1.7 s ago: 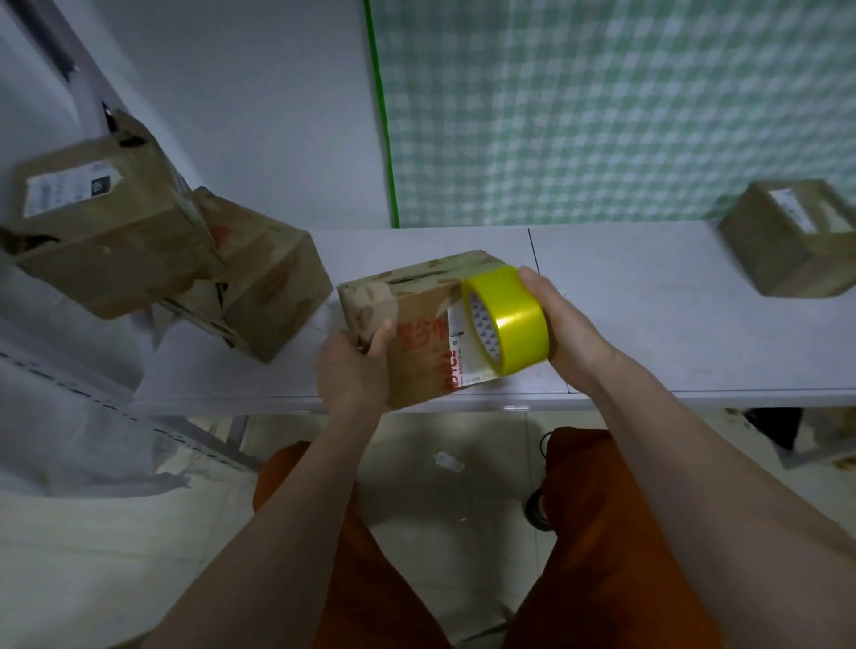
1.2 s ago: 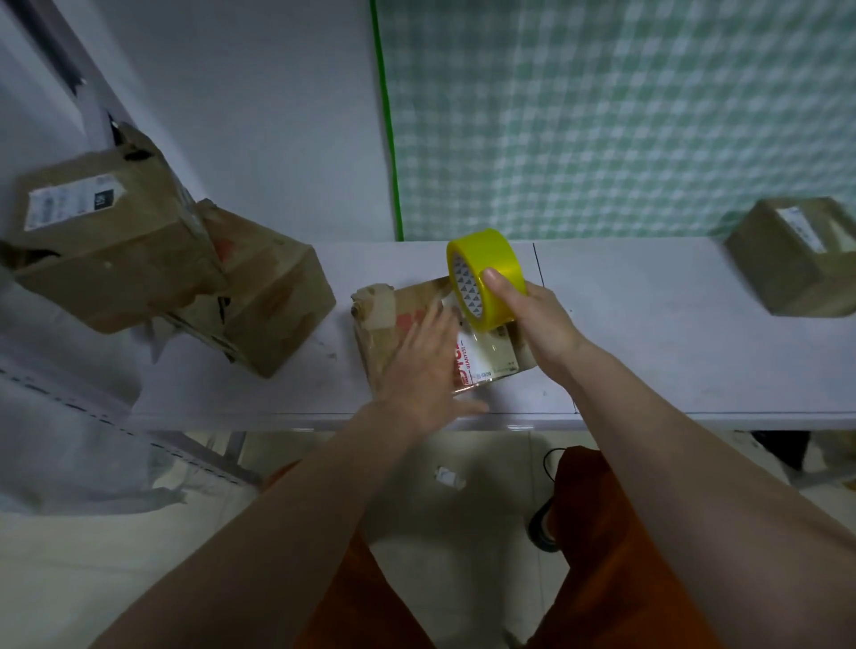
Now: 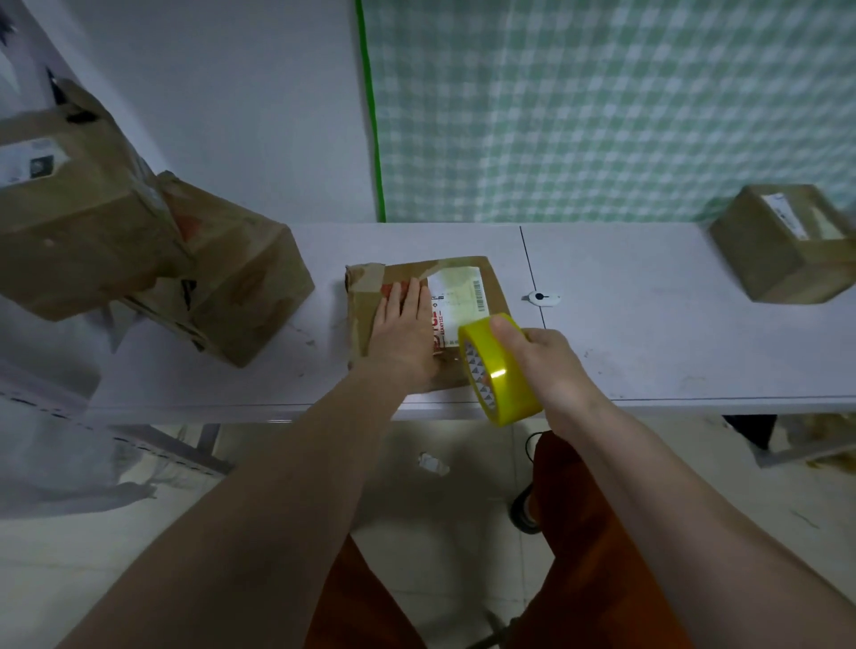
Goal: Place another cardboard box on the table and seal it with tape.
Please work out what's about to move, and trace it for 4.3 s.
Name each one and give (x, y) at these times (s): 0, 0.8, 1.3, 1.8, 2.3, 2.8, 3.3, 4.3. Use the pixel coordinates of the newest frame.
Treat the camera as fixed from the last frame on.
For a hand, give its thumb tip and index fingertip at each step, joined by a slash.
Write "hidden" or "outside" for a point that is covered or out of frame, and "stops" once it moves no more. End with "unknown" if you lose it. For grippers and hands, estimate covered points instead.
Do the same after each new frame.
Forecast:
cardboard box with red print and label: (428, 321) (431, 321) (427, 317) (425, 314) (430, 311) (436, 363) (429, 350) (431, 332)
yellow tape roll: (499, 369) (490, 412) (484, 406) (484, 406) (484, 406) (483, 322) (477, 289) (512, 410)
left hand: (437, 353)/(421, 279) (445, 345)/(440, 283) (461, 300)/(462, 266) (469, 362)/(478, 316) (388, 358)/(360, 354) (366, 328)/(330, 354) (474, 366)/(441, 286) (447, 367)/(470, 293)
right hand: (494, 313)/(490, 346) (482, 382)/(491, 410) (473, 344)/(478, 315) (481, 338)/(490, 296) (501, 328)/(491, 343) (491, 292)/(485, 316) (488, 282)/(482, 308) (498, 374)/(514, 402)

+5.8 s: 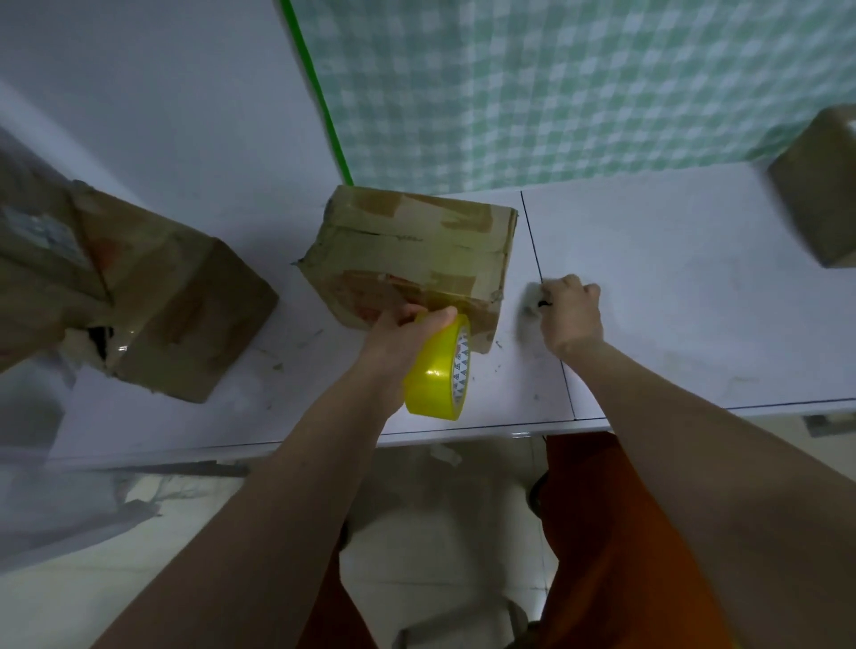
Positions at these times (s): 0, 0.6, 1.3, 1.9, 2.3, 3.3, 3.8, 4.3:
cardboard box with red print and label: (415, 265) (400, 265) (398, 272) (401, 268) (401, 268) (401, 267) (407, 267) (402, 279)
yellow tape roll: (439, 365) (436, 368) (427, 395) (430, 392) (429, 393) (429, 395) (429, 403) (357, 389)
small white box cutter: (543, 304) (460, 244) (451, 241) (493, 315) (459, 322) hidden hidden (525, 360)
left hand: (455, 312)/(429, 317) (465, 310)/(439, 314) (459, 355)/(441, 343) (446, 334)/(434, 308) (449, 337)/(432, 305) (445, 335)/(436, 320) (415, 350)/(419, 333) (331, 335)/(339, 338)
right hand: (558, 311)/(546, 294) (453, 243)/(461, 239) (445, 240)/(452, 234) (478, 319)/(477, 304) (452, 324)/(447, 311) (431, 295)/(437, 249) (446, 299)/(439, 242) (445, 294)/(439, 255)

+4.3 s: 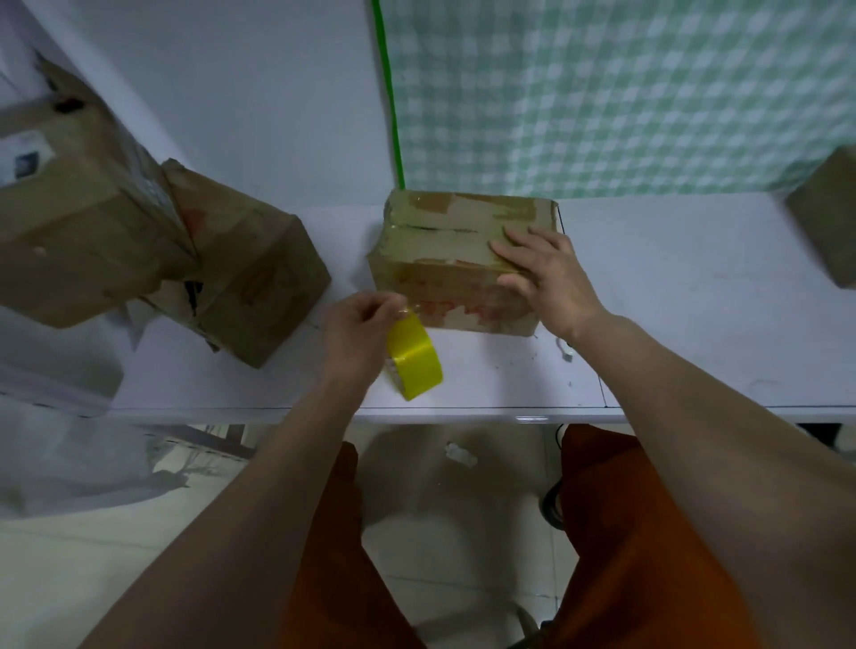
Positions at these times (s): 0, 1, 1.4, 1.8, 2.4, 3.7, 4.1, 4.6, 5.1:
cardboard box with red print and label: (463, 260) (456, 284) (456, 285) (463, 323) (456, 354) (464, 330) (468, 296) (427, 292) (431, 273)
yellow tape roll: (413, 356) (349, 380) (345, 381) (347, 430) (336, 552) (411, 443) (441, 429) (410, 447) (423, 421)
left hand: (399, 302)/(405, 305) (395, 289)/(348, 310) (395, 296)/(361, 329) (395, 358)/(346, 390) (385, 478)/(355, 482) (417, 395)/(419, 392) (431, 393)/(428, 389) (426, 418)/(424, 410) (428, 378)/(428, 370)
right hand: (500, 276)/(495, 243) (457, 270)/(487, 227) (459, 230)/(494, 225) (485, 336)/(491, 257) (508, 392)/(517, 350) (509, 331)/(518, 323) (534, 357)/(556, 312) (499, 333)/(518, 239) (480, 282)/(510, 244)

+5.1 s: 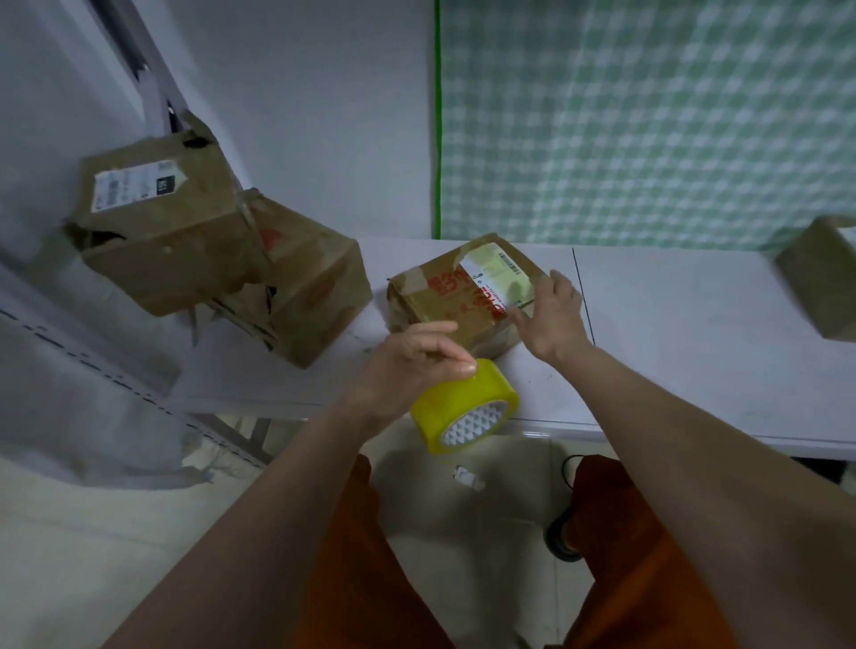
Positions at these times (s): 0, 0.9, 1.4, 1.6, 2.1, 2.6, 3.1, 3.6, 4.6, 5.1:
cardboard box with red print and label: (468, 294) (493, 323) (493, 339) (492, 345) (490, 340) (490, 338) (489, 335) (490, 339) (489, 347) (489, 347)
yellow tape roll: (465, 405) (466, 430) (457, 451) (444, 469) (438, 475) (435, 469) (439, 476) (448, 479) (437, 450) (459, 485)
left hand: (471, 371)/(472, 364) (467, 386)/(466, 386) (465, 415)/(462, 418) (458, 425)/(457, 425) (455, 433)/(455, 437) (452, 431)/(451, 435) (462, 442)/(461, 447) (465, 443)/(465, 447) (450, 403)/(451, 404) (456, 395)/(459, 391)
right hand: (510, 305)/(536, 275) (519, 383)/(555, 372) (472, 387)/(481, 321) (468, 379)/(463, 322) (453, 376)/(447, 347) (460, 373)/(465, 337) (452, 376)/(456, 334) (455, 402)/(439, 339) (481, 394)/(470, 386) (458, 458)/(437, 469)

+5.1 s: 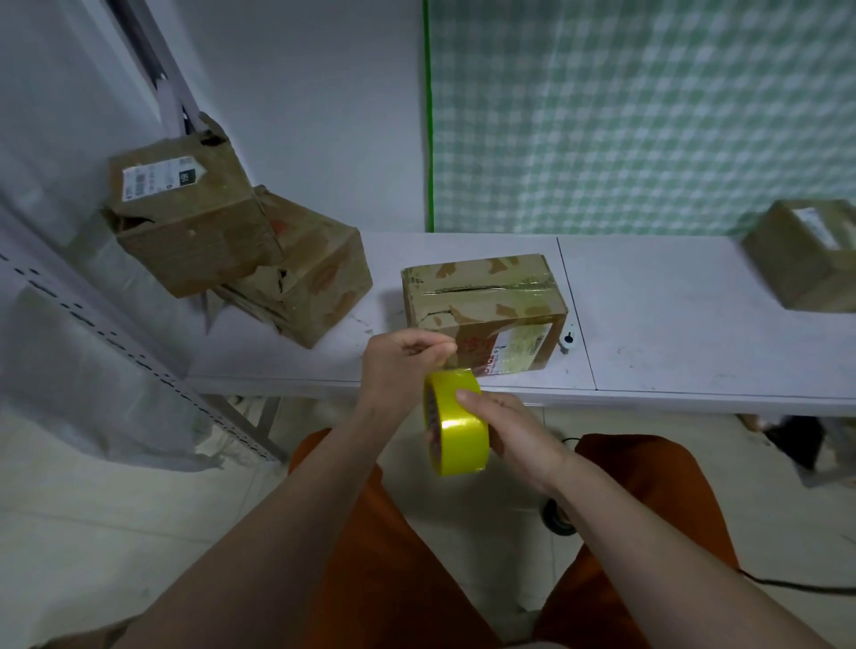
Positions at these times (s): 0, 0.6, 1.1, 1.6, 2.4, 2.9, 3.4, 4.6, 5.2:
yellow tape roll: (456, 422) (476, 443) (461, 424) (461, 420) (536, 304) (517, 276) (514, 278) (541, 271) (535, 273)
left hand: (451, 346)/(454, 340) (444, 330)/(442, 325) (440, 275)/(437, 272) (442, 288)/(439, 283) (397, 307)/(394, 315) (406, 329)/(410, 345) (415, 333)/(400, 369) (465, 359)/(433, 289) (492, 361)/(469, 292)
right hand: (455, 396)/(436, 413) (452, 403)/(456, 430) (446, 390)/(449, 414) (442, 378)/(443, 403) (570, 318)/(561, 268) (559, 269)/(535, 239) (555, 264)/(531, 237) (574, 276)/(560, 246) (553, 278)/(564, 247)

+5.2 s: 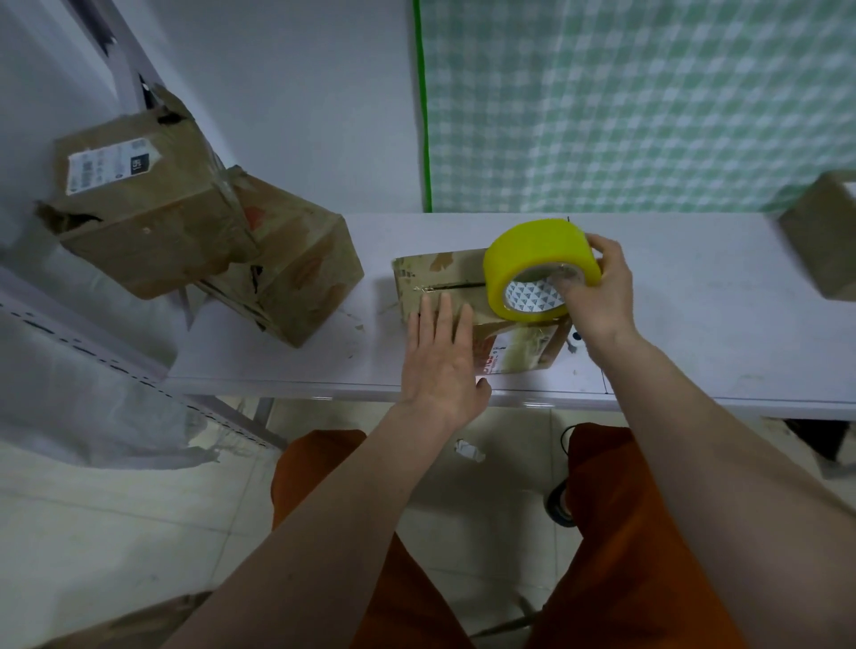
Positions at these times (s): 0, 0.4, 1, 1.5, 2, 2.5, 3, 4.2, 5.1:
cardboard box with red print and label: (479, 313) (479, 310) (486, 304) (491, 303) (495, 304) (491, 300) (467, 290) (451, 294) (454, 283)
yellow tape roll: (540, 270) (572, 264) (586, 269) (625, 276) (625, 308) (616, 310) (602, 302) (508, 233) (556, 225)
left hand: (489, 370)/(464, 293) (482, 376)/(461, 292) (509, 363)/(483, 279) (499, 366)/(492, 282) (507, 367)/(513, 291) (519, 288)/(490, 242) (503, 320)/(463, 257) (439, 309)/(399, 232) (481, 300)/(438, 201)
right hand: (560, 277)/(574, 240) (600, 267)/(596, 240) (587, 279)/(595, 268) (638, 277)/(635, 268) (640, 312)/(641, 295) (627, 314)/(631, 299) (593, 307)/(599, 311) (526, 242)/(522, 230) (542, 234)/(556, 233)

